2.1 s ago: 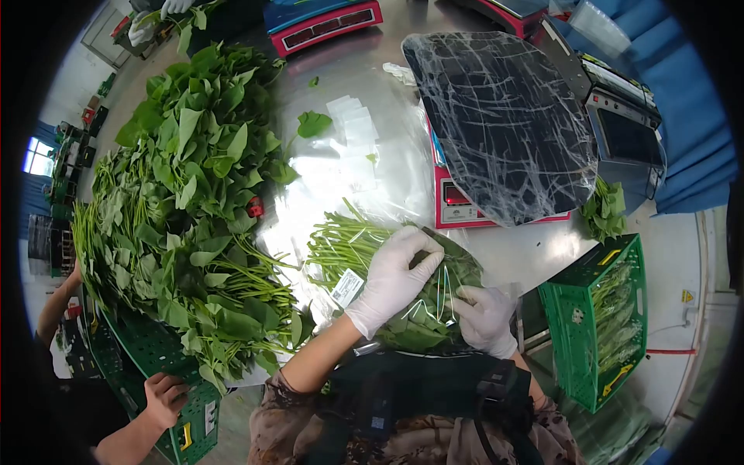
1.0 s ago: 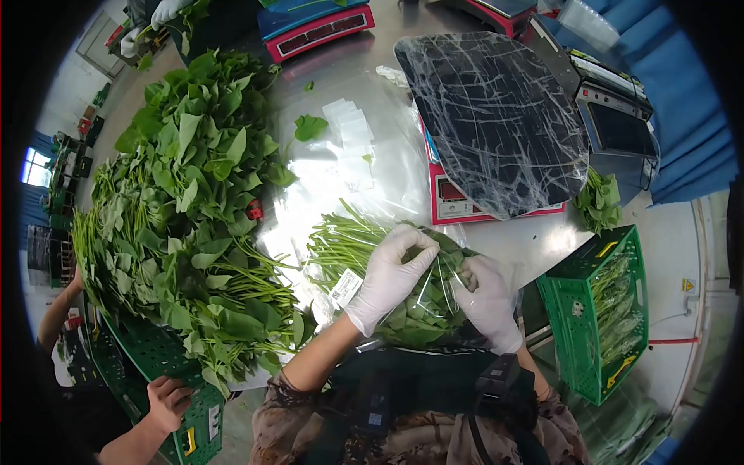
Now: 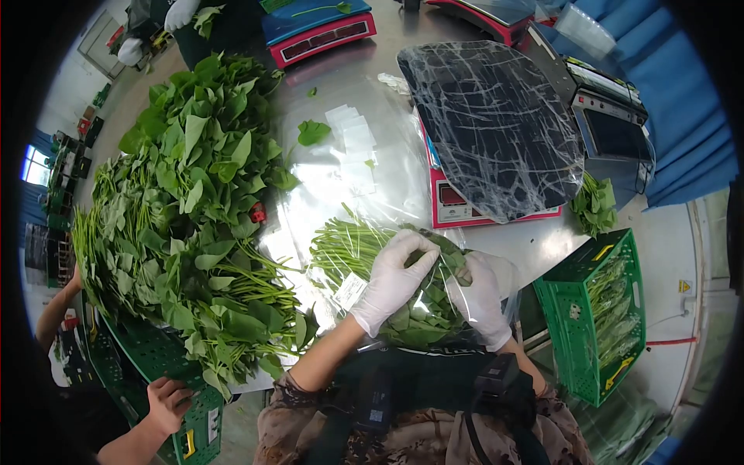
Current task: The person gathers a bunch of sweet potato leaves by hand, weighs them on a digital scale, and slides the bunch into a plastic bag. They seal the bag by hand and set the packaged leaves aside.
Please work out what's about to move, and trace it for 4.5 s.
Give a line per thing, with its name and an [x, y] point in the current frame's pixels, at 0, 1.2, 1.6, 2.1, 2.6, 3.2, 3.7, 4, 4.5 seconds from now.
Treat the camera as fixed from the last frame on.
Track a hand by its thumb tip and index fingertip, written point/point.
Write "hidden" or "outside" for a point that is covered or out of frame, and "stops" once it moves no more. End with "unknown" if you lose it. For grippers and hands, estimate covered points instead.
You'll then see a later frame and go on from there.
clear plastic bag with label: [401, 285] [401, 292] [299, 320] [323, 348] [345, 341] [349, 354] [363, 315] [337, 332] [331, 316]
bunch of sweet potato leaves: [398, 284] [396, 296] [294, 312] [322, 345] [340, 336] [349, 338] [351, 302] [332, 321] [331, 306]
left hand: [434, 256]/[429, 252] [389, 237]/[389, 238] [180, 328]/[203, 260] [270, 360]/[263, 327] [300, 380]/[293, 388] [254, 328]/[268, 340] [228, 305]/[242, 327] [220, 294]/[237, 317] [218, 275]/[236, 304]
right hand: [446, 282]/[457, 275] [460, 309]/[459, 289] [395, 250]/[393, 246] [401, 244]/[401, 239] [429, 232]/[416, 218] [439, 419]/[418, 381] [384, 370]/[360, 349] [354, 319]/[338, 297] [352, 274]/[344, 258]

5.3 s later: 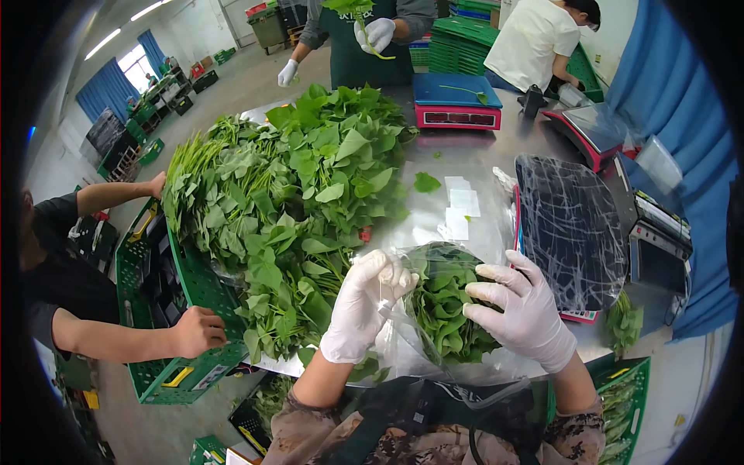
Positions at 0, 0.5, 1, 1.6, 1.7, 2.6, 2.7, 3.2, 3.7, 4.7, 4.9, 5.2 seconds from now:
clear plastic bag with label: [448, 308] [464, 303] [499, 257] [476, 292] [475, 292] [505, 278] [505, 280] [428, 321] [427, 311] stops
bunch of sweet potato leaves: [450, 302] [467, 292] [501, 261] [475, 293] [473, 293] [501, 284] [502, 286] [428, 319] [430, 308] stops
left hand: [381, 252]/[383, 276] [390, 224]/[386, 249] [389, 162]/[387, 187] [438, 216]/[435, 219] [451, 220]/[455, 219] [469, 238]/[477, 245] [468, 239]/[476, 244] [479, 297]/[466, 294] [404, 282]/[393, 253] [523, 331]/[517, 319] [521, 332]/[517, 325] [519, 334]/[512, 329]
right hand: [485, 315]/[475, 311] [503, 400]/[500, 351] [604, 241]/[604, 249] [539, 213]/[538, 225] [548, 212]/[545, 227] [606, 192]/[600, 211] [607, 197]/[601, 216] [518, 367]/[515, 367] [524, 340]/[515, 348] [511, 322]/[507, 314] [498, 325]/[494, 314] [486, 327]/[478, 313]

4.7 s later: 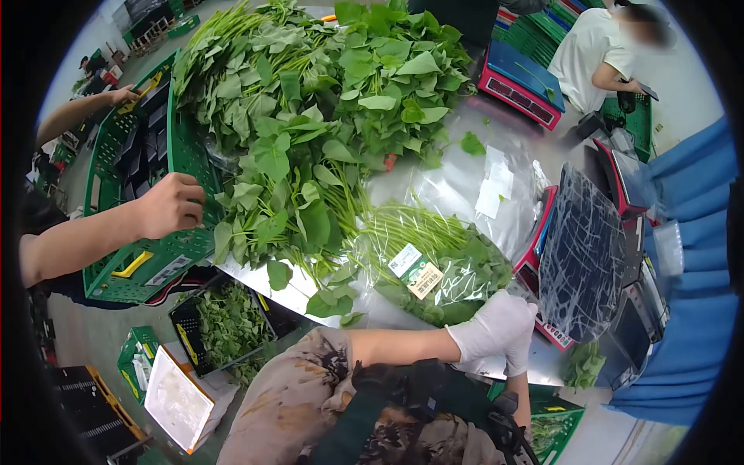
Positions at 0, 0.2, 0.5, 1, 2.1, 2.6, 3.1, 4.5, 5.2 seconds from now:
clear plastic bag with label: [430, 265] [433, 264] [435, 269] [435, 268] [423, 256] [417, 252] [417, 250] [417, 258] [406, 255]
bunch of sweet potato leaves: [432, 262] [435, 261] [437, 266] [435, 266] [425, 254] [419, 251] [417, 250] [413, 251] [397, 252]
left hand: [517, 331]/[517, 317] [520, 331]/[518, 323] [522, 334]/[518, 326] [529, 337]/[529, 327] [429, 286]/[431, 269] [437, 293]/[435, 273] [435, 294]/[436, 276] [526, 288]/[527, 278] [522, 290]/[523, 284]
right hand: [502, 316]/[500, 307] [490, 313]/[490, 301] [482, 312]/[481, 294] [470, 296]/[458, 278] [467, 276]/[465, 260] [459, 273]/[458, 257] [467, 275]/[467, 265] [460, 254]/[446, 230] [416, 231]/[417, 222]

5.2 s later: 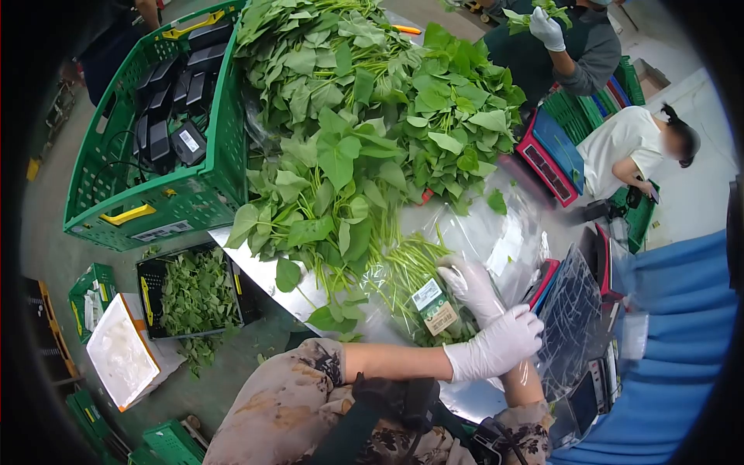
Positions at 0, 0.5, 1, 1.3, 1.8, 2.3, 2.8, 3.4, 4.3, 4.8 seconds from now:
clear plastic bag with label: [428, 293] [433, 306] [439, 309] [437, 311] [436, 312] [435, 313] [436, 309] [447, 317] [439, 315] [440, 315]
bunch of sweet potato leaves: [421, 288] [433, 306] [439, 310] [437, 312] [436, 312] [435, 313] [436, 310] [447, 314] [441, 312] [441, 314]
left hand: [525, 349]/[527, 344] [433, 244]/[427, 236] [429, 243]/[424, 238] [429, 244]/[424, 238] [429, 246]/[423, 239] [429, 246]/[424, 239] [429, 245]/[426, 240] [430, 248]/[427, 241] [452, 390]/[475, 385] [446, 389]/[467, 386]
right hand: [440, 272]/[441, 263] [435, 273]/[440, 272] [436, 272]/[439, 271] [440, 282]/[443, 278] [431, 284]/[439, 271] [437, 284]/[442, 276] [454, 307]/[456, 302] [493, 388]/[495, 387] [487, 368]/[485, 367] [489, 374]/[483, 374]

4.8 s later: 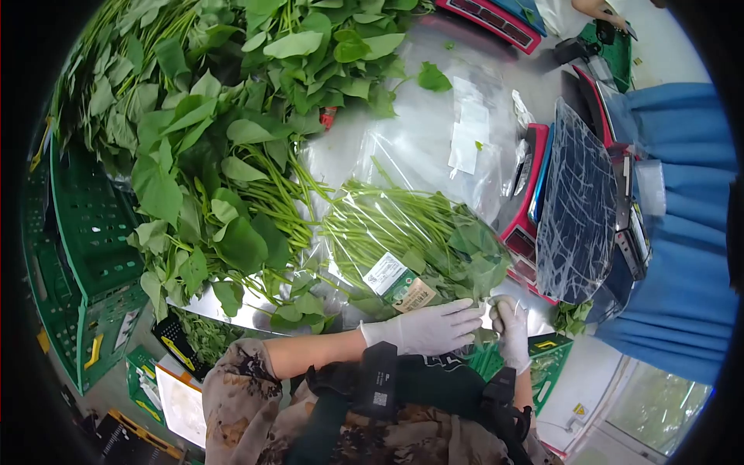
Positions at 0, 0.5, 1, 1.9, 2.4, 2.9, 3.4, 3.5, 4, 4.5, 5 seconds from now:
clear plastic bag with label: [413, 253] [426, 268] [426, 268] [417, 274] [514, 275] [516, 283] [569, 162] [511, 211] [422, 245] [415, 232] [410, 229]
bunch of sweet potato leaves: [415, 248] [428, 264] [428, 264] [420, 271] [514, 275] [512, 293] [565, 160] [514, 209] [426, 229] [417, 215] [410, 213]
left hand: [450, 342]/[474, 331] [519, 351]/[538, 312] [248, 381]/[243, 378] [470, 242]/[460, 196] [555, 182]/[513, 124] [490, 252]/[477, 173] [427, 177]/[435, 112] [382, 207]/[401, 180] [333, 253]/[346, 236] [382, 335]/[409, 301] [375, 325]/[409, 299]
right hand: [498, 303]/[492, 303] [587, 338]/[589, 337] [545, 307]/[545, 285] [503, 345]/[492, 345] [705, 243]/[690, 254] [702, 252]/[689, 257] [665, 271]/[666, 274] [593, 318]/[600, 320] [488, 336]/[493, 329] [422, 293]/[426, 249] [422, 289]/[426, 248]

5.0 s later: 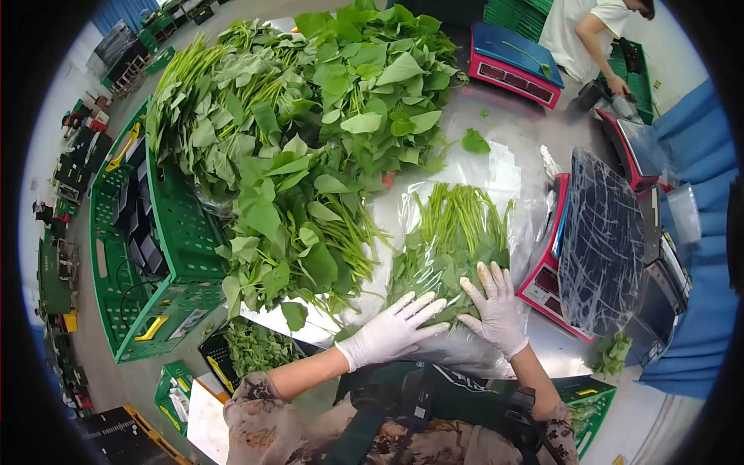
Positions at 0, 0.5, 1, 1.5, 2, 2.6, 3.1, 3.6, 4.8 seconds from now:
clear plastic bag with label: [451, 267] [453, 277] [450, 280] [455, 279] [461, 279] [456, 274] [461, 277] stops
bunch of sweet potato leaves: [451, 253] [455, 259] [451, 262] [456, 259] [462, 259] [452, 261] [460, 260] stops
left hand: [417, 345]/[447, 322] [402, 336]/[435, 316] [385, 345]/[377, 338] [400, 340]/[396, 348] [399, 343]/[397, 349] [398, 346]/[401, 352] [396, 346]/[396, 354] [393, 349]/[397, 358] [396, 346]/[430, 335]
right hand: [459, 318]/[463, 282] [449, 326]/[454, 282] [443, 318]/[446, 277] [456, 312]/[459, 274] [404, 359]/[408, 350] [409, 363]/[416, 364] [495, 417]/[498, 413] [405, 366]/[408, 358] [510, 360]/[498, 350]

